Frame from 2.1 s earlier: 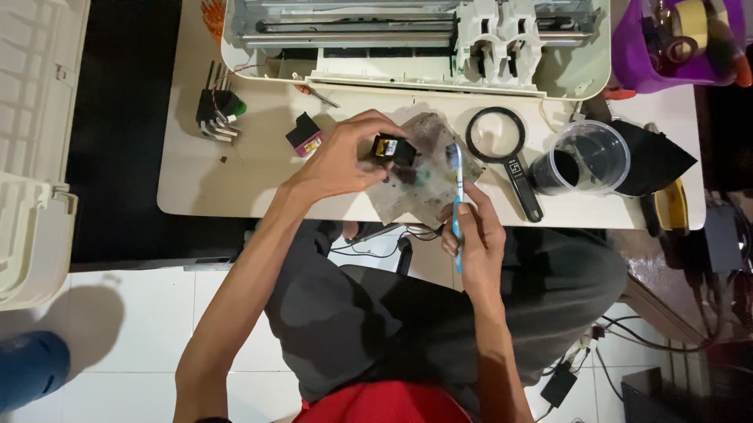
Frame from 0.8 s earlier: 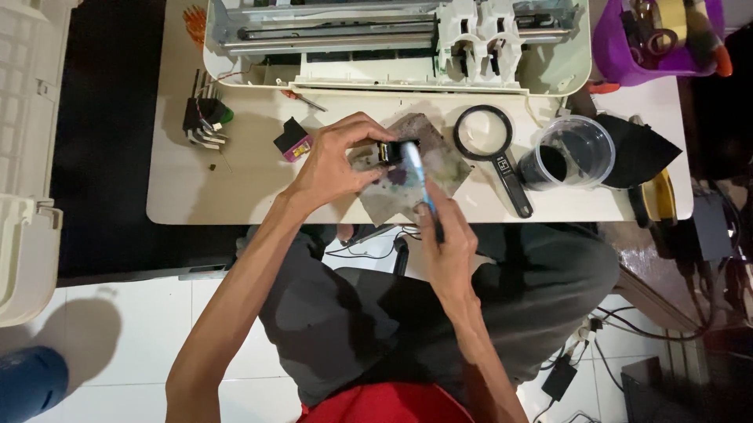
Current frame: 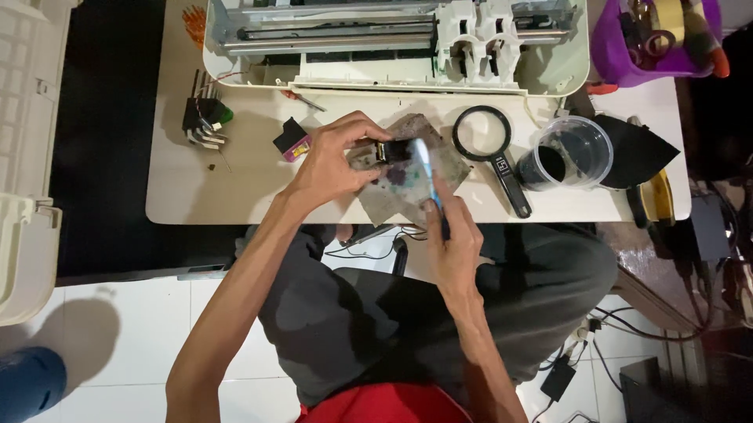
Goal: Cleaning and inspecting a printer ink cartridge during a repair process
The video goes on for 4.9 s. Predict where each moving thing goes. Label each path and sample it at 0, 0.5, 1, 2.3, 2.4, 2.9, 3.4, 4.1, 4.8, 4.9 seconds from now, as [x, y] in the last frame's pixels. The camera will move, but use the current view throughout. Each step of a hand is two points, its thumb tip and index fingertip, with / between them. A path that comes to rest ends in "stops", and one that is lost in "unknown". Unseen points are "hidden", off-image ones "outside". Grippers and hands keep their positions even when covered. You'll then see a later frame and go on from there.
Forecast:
blue toothbrush: [433, 190] [428, 193] [430, 192] [438, 190] [428, 191] [420, 194] [430, 191] [450, 190] [423, 196] [428, 193]
right hand: [432, 205]/[434, 177] [426, 205]/[426, 179] [428, 204]/[431, 177] [433, 204]/[435, 179] [425, 207]/[426, 183] [418, 207]/[419, 178] [429, 206]/[430, 178] [452, 205]/[453, 181] [428, 207]/[423, 184] [432, 206]/[429, 180]

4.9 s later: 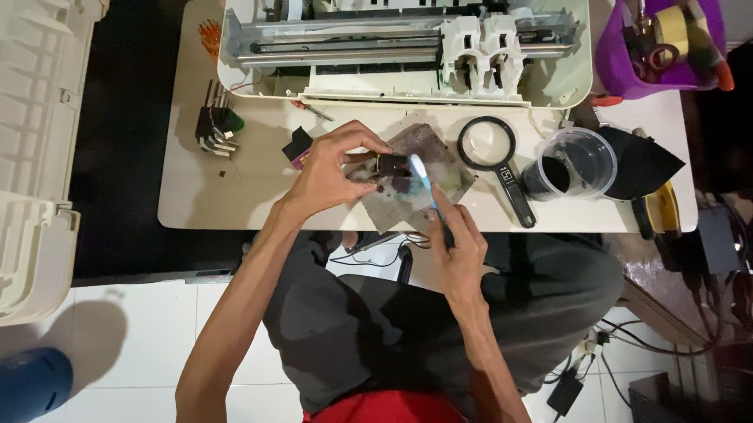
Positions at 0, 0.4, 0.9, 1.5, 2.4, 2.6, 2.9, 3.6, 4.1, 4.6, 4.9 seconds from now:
blue toothbrush: [433, 202] [432, 201] [446, 200] [483, 211] [607, 172] [613, 176] stops
black cloth mask: [641, 165] [641, 165] [641, 165] [641, 165] [641, 165] [641, 165] [641, 165] [648, 148] [709, 208] [568, 295] [470, 261]
left hand: [382, 184]/[389, 150] [382, 187]/[389, 152] [383, 183]/[390, 150] [365, 162]/[384, 135] [387, 169]/[390, 142] [376, 170]/[389, 142] [381, 172]/[386, 143] [382, 173]/[388, 144] [381, 174]/[388, 145] [386, 175]/[390, 145] [383, 176]/[391, 152]
right hand: [436, 214]/[434, 189] [436, 212]/[432, 188] [445, 208]/[444, 180] [492, 234]/[484, 212] [621, 175]/[611, 147] [617, 180]/[630, 151] [725, 115]/[706, 108] [679, 158]/[687, 151] outside [621, 298]/[618, 297] [474, 230]/[468, 233]

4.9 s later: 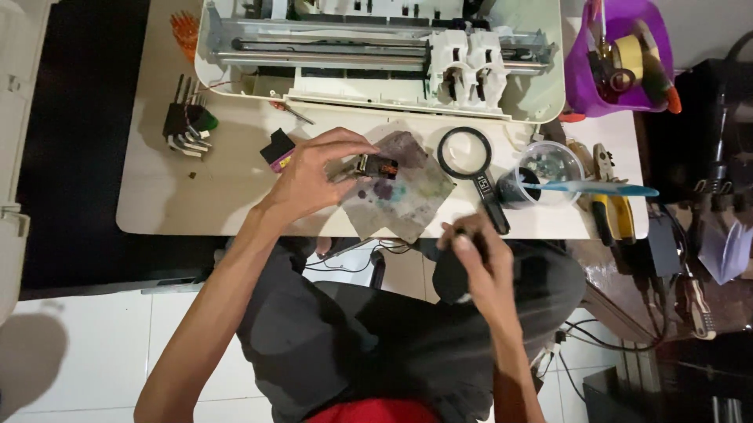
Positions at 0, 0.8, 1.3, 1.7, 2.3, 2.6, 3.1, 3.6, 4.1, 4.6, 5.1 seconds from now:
black ink cartridge: [378, 167] [374, 172] [381, 175] [378, 175] [399, 179] [395, 176] [387, 178] [392, 175] [393, 175] [385, 178] [391, 173]
black cloth mask: [456, 266] [405, 187] [412, 189] [398, 195] [395, 217] [431, 211] [410, 200] [431, 203] [407, 204] [415, 197] [412, 215]
left hand: [368, 180]/[378, 156] [370, 192]/[381, 160] [371, 194]/[382, 163] [372, 192]/[384, 162] [384, 195]/[396, 165] stops
right hand: [457, 236]/[451, 238] [399, 198]/[396, 169] [410, 199]/[403, 175] [399, 201]/[387, 177] [398, 224]/[383, 202] [437, 213]/[427, 195] [414, 208]/[402, 182] [441, 199]/[434, 178] [411, 210]/[399, 186] [419, 203]/[408, 180] [416, 214]/[405, 193]

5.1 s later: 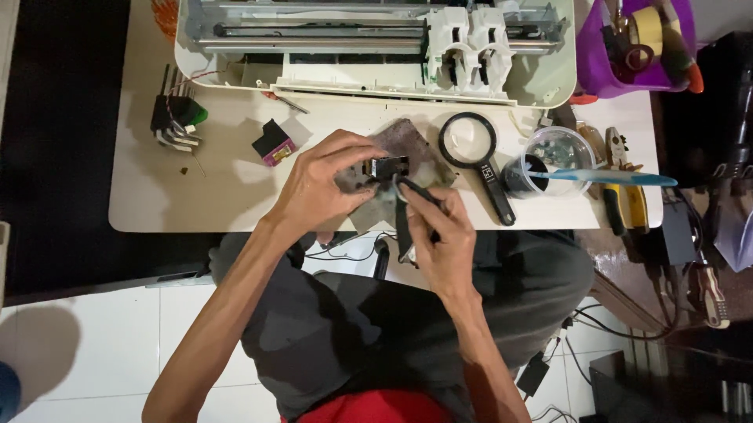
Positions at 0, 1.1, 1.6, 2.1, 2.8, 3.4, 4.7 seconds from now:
black cloth mask: [411, 211] [399, 195] [417, 201] [412, 187] [425, 198] [399, 204] [424, 194]
right hand: [416, 209]/[403, 188] [404, 202]/[386, 177] [428, 196]/[412, 176] [422, 192]/[406, 168] [434, 195]/[429, 173] [410, 204]/[397, 182] [435, 190]/[431, 171]

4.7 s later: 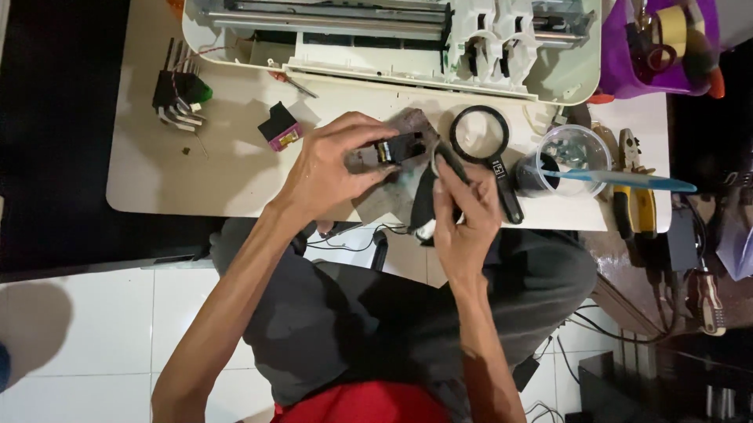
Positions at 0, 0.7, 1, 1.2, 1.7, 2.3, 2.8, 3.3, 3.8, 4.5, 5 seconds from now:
black ink cartridge: [401, 148] [401, 149] [397, 151] [397, 152] [390, 152] [384, 153] [383, 147] [386, 143] [382, 145] [384, 157] [391, 149]
black cloth mask: [433, 188] [414, 189] [410, 185] [410, 184] [406, 184] [409, 170] [403, 181] [394, 177] [405, 171] [410, 184] [417, 182]
left hand: [393, 169]/[397, 135] [398, 176]/[390, 137] [393, 161]/[386, 140] [396, 158]/[388, 140] [390, 150]/[382, 139] [389, 148]/[379, 137] [379, 142]/[370, 131] [385, 140]/[376, 128] [379, 148]/[372, 130] [377, 157]/[386, 128] [381, 145]/[395, 124]
right hand: [444, 185]/[442, 165] [416, 183]/[403, 165] [395, 190]/[391, 169] [390, 190]/[388, 175] [395, 184]/[386, 182] [407, 173]/[394, 160] [401, 185]/[385, 180] [397, 172]/[384, 155] [401, 171]/[390, 155] [416, 159]/[404, 142] [425, 170]/[415, 147]

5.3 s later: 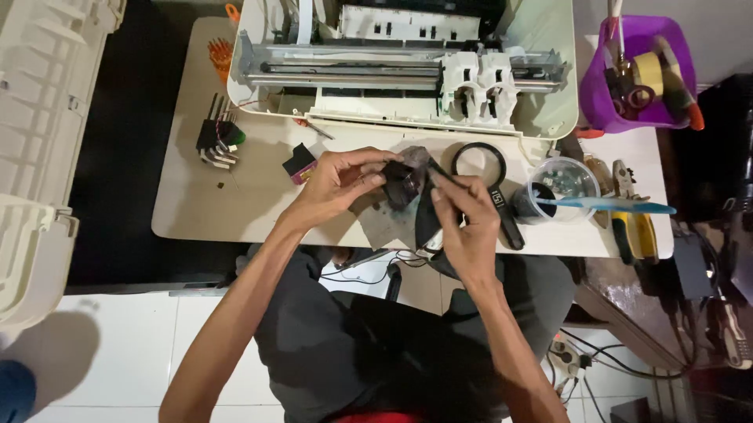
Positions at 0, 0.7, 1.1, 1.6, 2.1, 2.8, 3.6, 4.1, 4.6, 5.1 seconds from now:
black ink cartridge: [400, 183] [398, 179] [391, 177] [391, 187] [389, 187] [380, 182] [392, 177] [386, 176] [388, 189] [386, 175]
black cloth mask: [431, 209] [428, 208] [417, 208] [417, 193] [422, 198] [420, 216] [426, 199] [450, 209] [432, 221] [434, 203]
left hand: [387, 178]/[400, 158] [392, 191]/[403, 155] [385, 200]/[387, 152] [385, 209]/[395, 163] [384, 205]/[395, 161] [371, 200]/[382, 157] [397, 202]/[399, 159] [403, 197]/[403, 157] [420, 206]/[417, 188] [411, 215]/[404, 148]
right hand: [438, 190]/[434, 172] [410, 195]/[423, 170] [414, 200]/[408, 177] [414, 193]/[396, 171] [424, 205]/[399, 183] [423, 218]/[407, 198] [426, 189]/[421, 170] [455, 191]/[451, 185] [462, 198]/[455, 192] [475, 216]/[484, 195]

